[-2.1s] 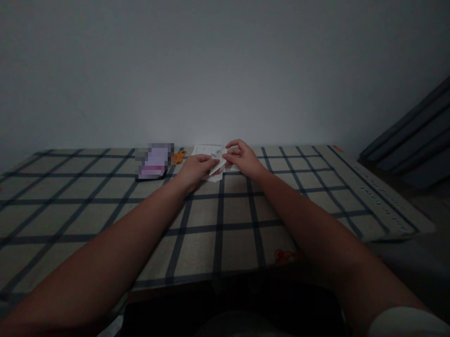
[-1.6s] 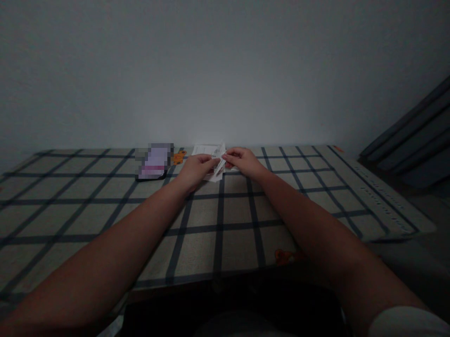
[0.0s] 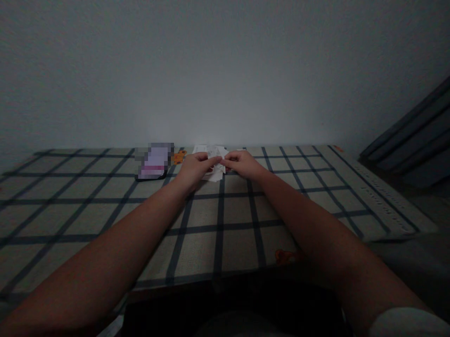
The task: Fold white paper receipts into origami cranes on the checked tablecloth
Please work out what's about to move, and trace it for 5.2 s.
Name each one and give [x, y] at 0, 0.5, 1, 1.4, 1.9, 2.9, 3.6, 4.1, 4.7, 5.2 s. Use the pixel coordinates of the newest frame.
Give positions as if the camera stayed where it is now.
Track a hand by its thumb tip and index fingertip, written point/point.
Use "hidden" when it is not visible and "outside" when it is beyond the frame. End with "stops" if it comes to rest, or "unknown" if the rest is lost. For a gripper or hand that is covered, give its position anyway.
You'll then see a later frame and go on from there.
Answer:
left hand: [222, 158]/[217, 163] [222, 158]/[218, 161] [220, 155]/[216, 161] [223, 158]/[219, 160] [223, 158]/[215, 163] [222, 157]/[219, 159] [214, 151]/[212, 153] [206, 143]/[207, 152] [218, 155]/[214, 158] [219, 157]/[217, 159]
right hand: [220, 162]/[223, 168] [220, 163]/[220, 167] [219, 163]/[220, 167] [220, 162]/[220, 166] [221, 162]/[222, 167] [221, 162]/[224, 168] [220, 163]/[227, 168] [221, 164]/[227, 168] [220, 164]/[222, 158] [220, 164]/[219, 162]

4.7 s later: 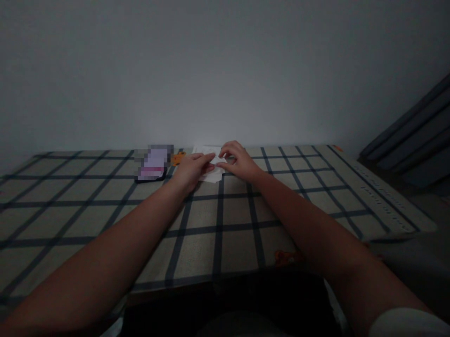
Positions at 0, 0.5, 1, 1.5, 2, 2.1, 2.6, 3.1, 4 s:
right hand: [218, 165]/[220, 159] [218, 165]/[218, 163] [220, 164]/[219, 164] [221, 164]/[222, 166] [220, 166]/[221, 164] [220, 166]/[221, 163] [221, 159]/[223, 159] [220, 158]/[221, 158] [221, 154]/[225, 148]

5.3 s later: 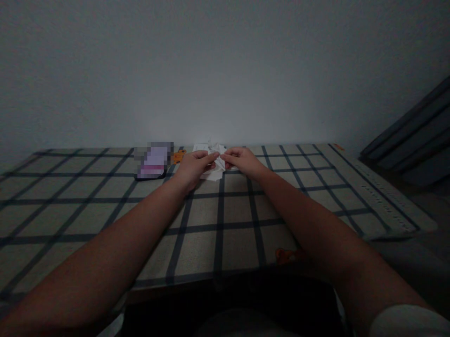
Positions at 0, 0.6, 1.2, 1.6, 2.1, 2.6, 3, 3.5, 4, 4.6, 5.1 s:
left hand: [220, 154]/[216, 161] [219, 154]/[213, 164] [219, 154]/[215, 163] [219, 154]/[214, 163] [218, 152]/[212, 164] [208, 145]/[210, 160] [218, 152]/[213, 163] [221, 154]/[214, 165] [220, 153]/[214, 163] [209, 145]/[207, 153] [221, 152]/[219, 153]

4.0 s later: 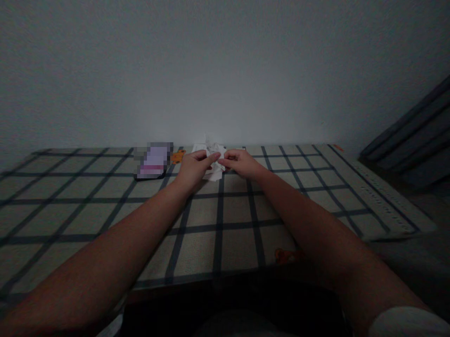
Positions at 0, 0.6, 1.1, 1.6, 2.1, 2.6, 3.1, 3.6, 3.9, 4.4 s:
folded white paper receipt: [214, 155] [214, 158] [221, 149] [218, 152] [218, 160] [215, 154] [216, 160] [216, 161] [216, 161] [218, 157]
left hand: [219, 153]/[213, 163] [209, 146]/[207, 153] [221, 153]/[218, 154] [223, 157]/[223, 165] [221, 157]/[220, 165] [217, 152]/[216, 156] [219, 158]/[217, 157] [219, 160]/[215, 161] [220, 161]/[219, 162] [223, 162]/[219, 167]
right hand: [218, 162]/[224, 167] [218, 165]/[227, 167] [226, 159]/[230, 162] [219, 170]/[224, 166] [220, 153]/[225, 159] [219, 158]/[220, 149] [219, 163]/[218, 160] [221, 161]/[221, 160] stops

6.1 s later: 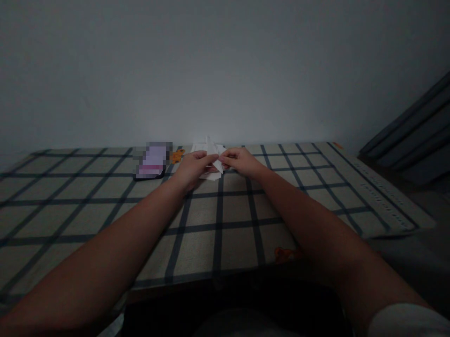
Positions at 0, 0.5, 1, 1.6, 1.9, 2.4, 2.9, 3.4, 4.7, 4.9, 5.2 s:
left hand: [220, 156]/[215, 161] [219, 155]/[215, 160] [219, 155]/[217, 157] [219, 154]/[216, 156] [221, 157]/[216, 160] [218, 154]/[214, 156] [218, 154]/[215, 154] [214, 149]/[212, 151] [218, 154]/[216, 157] stops

